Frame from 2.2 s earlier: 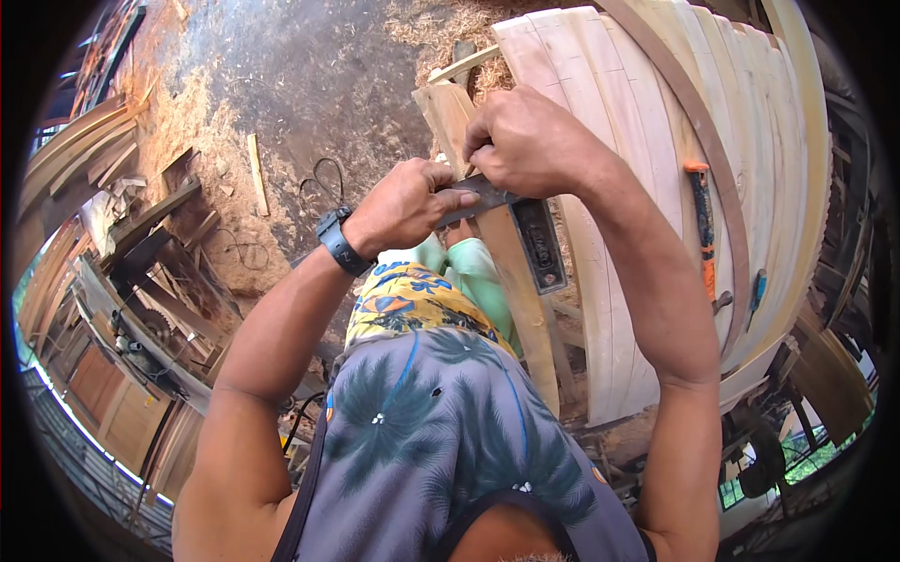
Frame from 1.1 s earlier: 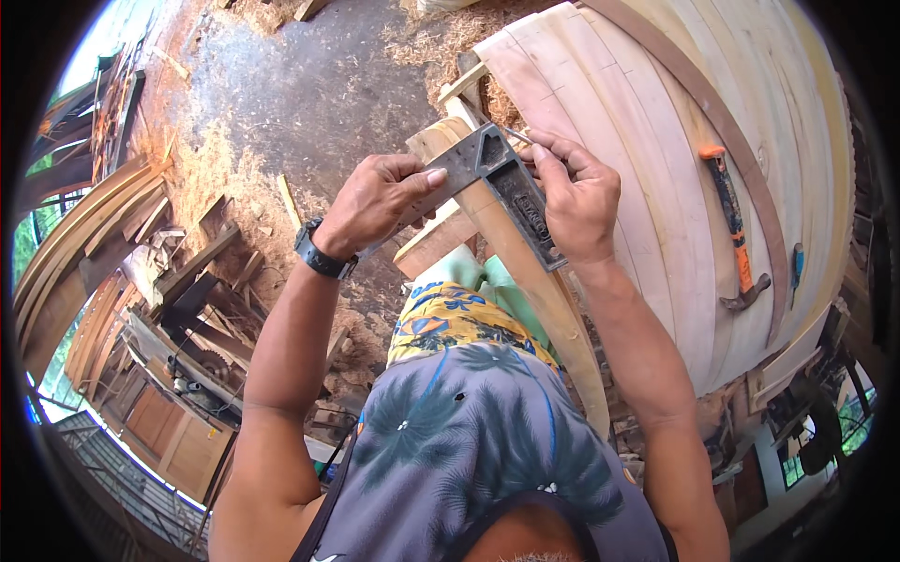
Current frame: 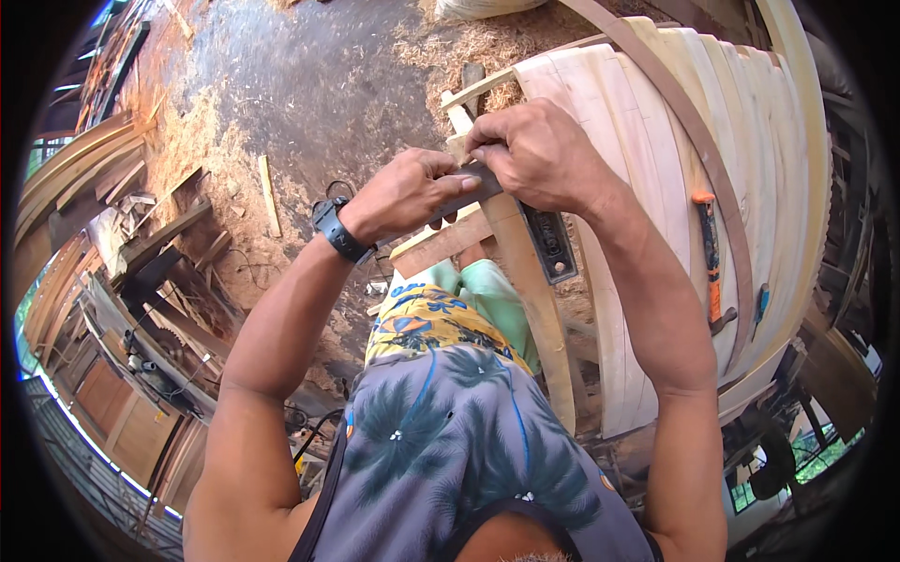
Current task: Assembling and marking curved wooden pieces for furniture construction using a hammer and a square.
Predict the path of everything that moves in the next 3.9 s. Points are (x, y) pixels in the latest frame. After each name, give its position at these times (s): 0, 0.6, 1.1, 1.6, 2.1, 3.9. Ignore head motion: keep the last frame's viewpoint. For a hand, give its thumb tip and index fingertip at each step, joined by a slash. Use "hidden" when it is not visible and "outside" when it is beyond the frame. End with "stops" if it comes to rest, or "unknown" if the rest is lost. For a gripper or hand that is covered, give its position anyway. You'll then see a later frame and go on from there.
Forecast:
black metal try square: (506, 185) (509, 181) (523, 162) (684, 380) (565, 481) (497, 465)
thin marking nail: (468, 159) (473, 157) (597, 215) hidden hidden hidden
left hand: (477, 176)/(458, 196) (483, 177)/(465, 196) (485, 170)/(455, 194) (637, 403)/(629, 392) (543, 483)/(557, 470) (574, 363)/(613, 381)
right hand: (481, 148)/(478, 144) (490, 138)/(487, 132) (612, 216)/(613, 211) (586, 445)/(588, 432) (519, 472)/(527, 473) (472, 452)/(469, 447)

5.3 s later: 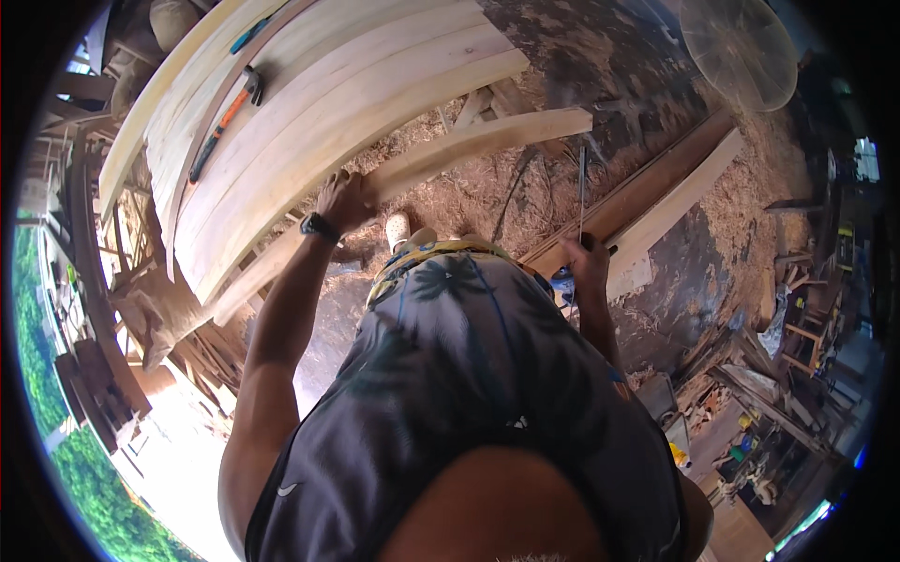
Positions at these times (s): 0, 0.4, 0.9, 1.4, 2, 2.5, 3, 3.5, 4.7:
black metal try square: (582, 194) (598, 207) (585, 204) (599, 207) (574, 163) (589, 158) (595, 90) (589, 70) (316, 81)
long curved wooden plank: (382, 183) (362, 173) (366, 162) (369, 164) (377, 149) (393, 175) (392, 178) (385, 180) (318, 197)
left hand: (372, 199)/(362, 175) (344, 199)/(333, 174) (330, 189)/(334, 149) (328, 194)/(329, 154) (369, 174)/(363, 123) (366, 188)/(371, 139) (360, 176)/(364, 135) (377, 189)/(351, 147) (530, 350)/(528, 351)
right hand: (565, 235)/(566, 240) (577, 245)/(574, 251) (566, 239)/(567, 250) (581, 244)/(577, 250) (566, 216)/(575, 209) (589, 194)/(597, 200) (607, 127)/(614, 128) (612, 103)/(613, 99) (335, 101)/(336, 68)

